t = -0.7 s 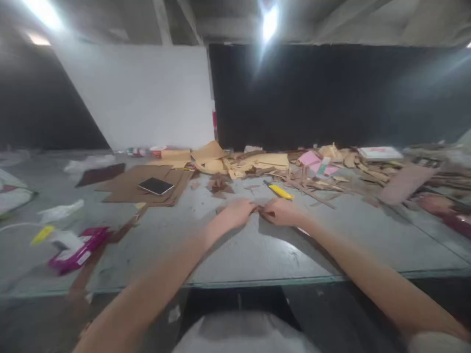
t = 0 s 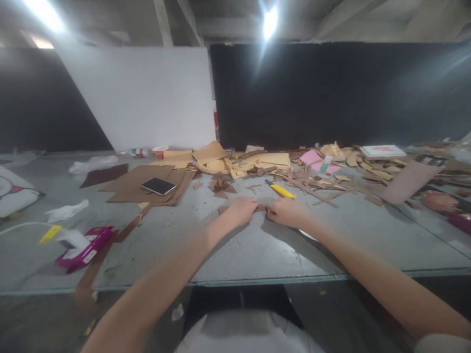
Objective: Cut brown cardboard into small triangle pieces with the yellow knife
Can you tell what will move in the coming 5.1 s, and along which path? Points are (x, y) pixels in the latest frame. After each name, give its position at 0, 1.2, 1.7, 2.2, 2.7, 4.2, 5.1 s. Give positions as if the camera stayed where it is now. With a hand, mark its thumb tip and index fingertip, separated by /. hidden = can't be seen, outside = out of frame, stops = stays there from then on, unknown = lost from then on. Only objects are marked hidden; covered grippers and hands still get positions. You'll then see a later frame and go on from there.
yellow utility knife: (280, 190) (280, 190) (280, 190) (278, 188) (278, 187) (257, 203) (259, 202)
brown cardboard strip: (263, 209) (268, 234) (275, 232) (275, 224) (259, 199) (259, 190) (259, 190)
left hand: (248, 212)/(257, 210) (249, 209)/(256, 212) (253, 213)/(263, 215) (248, 210)/(258, 211) (240, 204)/(246, 203) stops
right hand: (268, 211)/(274, 216) (262, 208)/(261, 206) (266, 203)/(262, 200) (281, 191)/(281, 190) (277, 191)/(277, 184) (256, 208)/(251, 196) (261, 206)/(252, 199)

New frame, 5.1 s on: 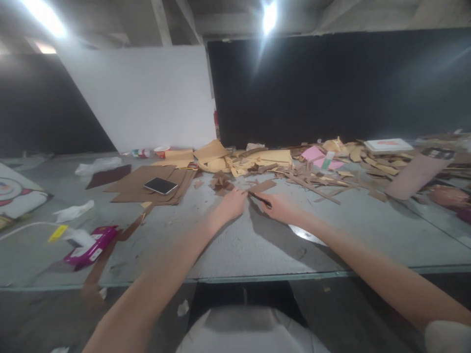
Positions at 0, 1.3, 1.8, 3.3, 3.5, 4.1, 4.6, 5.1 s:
yellow utility knife: (260, 199) (268, 185) stops
brown cardboard strip: (261, 187) (256, 204) (256, 204) (274, 211) (275, 211) (285, 206) (274, 203) (255, 206)
left hand: (239, 203)/(248, 200) (240, 203)/(248, 208) (250, 206)/(248, 201) (259, 204)/(256, 211) (259, 205)/(256, 212) (242, 194)/(240, 200) (245, 188)/(246, 191) (256, 194)/(255, 193)
right hand: (263, 204)/(254, 196) (261, 201)/(264, 196) (258, 213)/(264, 203) (256, 205)/(261, 213) (258, 206)/(259, 212) (267, 191)/(267, 196) (268, 181)/(264, 185) (262, 187)/(263, 196)

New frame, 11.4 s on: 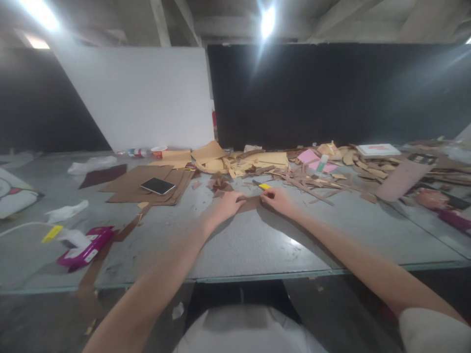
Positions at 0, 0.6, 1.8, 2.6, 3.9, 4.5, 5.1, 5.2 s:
left hand: (244, 201)/(249, 199) (245, 201)/(249, 199) (254, 208)/(255, 202) (255, 208)/(256, 210) (254, 208)/(250, 213) (253, 207)/(253, 202) stops
right hand: (263, 197)/(261, 202) (262, 197)/(261, 202) (261, 198)/(261, 203) (261, 199)/(261, 202) (260, 201)/(259, 204) (258, 207)/(260, 212) (264, 205)/(261, 210) (264, 206)/(261, 211)

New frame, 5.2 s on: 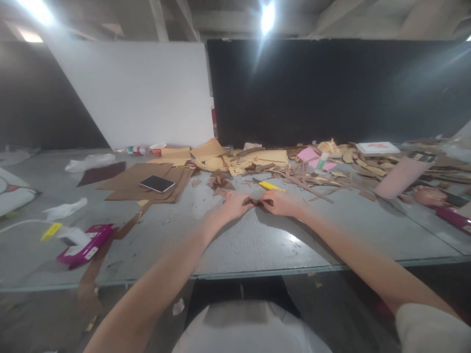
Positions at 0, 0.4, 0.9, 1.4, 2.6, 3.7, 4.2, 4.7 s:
brown cardboard strip: (255, 203) (255, 203) (255, 203) (255, 204) (257, 204) (259, 204) (268, 221) (259, 203)
left hand: (253, 206)/(253, 202) (252, 206)/(252, 203) (249, 205)/(251, 206) (247, 205)/(254, 203) (244, 209)/(251, 209) (246, 208)/(248, 210) (249, 213)/(260, 213) (241, 204)/(249, 201)
right hand: (264, 203)/(261, 208) (262, 205)/(260, 209) (262, 206)/(259, 210) (264, 205)/(260, 211) (266, 210)/(267, 213) (270, 208)/(270, 208) (268, 207)/(265, 208) (271, 193)/(267, 184)

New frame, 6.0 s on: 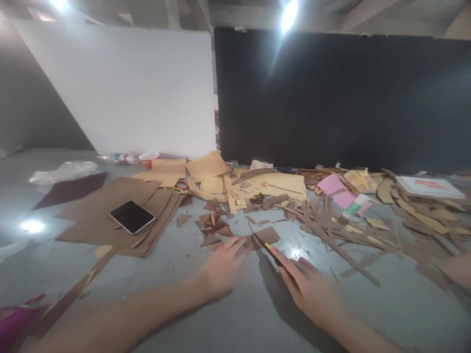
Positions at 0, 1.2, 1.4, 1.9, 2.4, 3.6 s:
yellow utility knife: (270, 250) (263, 260) (262, 258) (261, 258) (262, 257) (270, 272)
right hand: (284, 269)/(271, 248) (274, 280)/(264, 255) (272, 279)/(263, 255) (270, 276)/(260, 253) (270, 274)/(260, 252) (279, 289)/(266, 262)

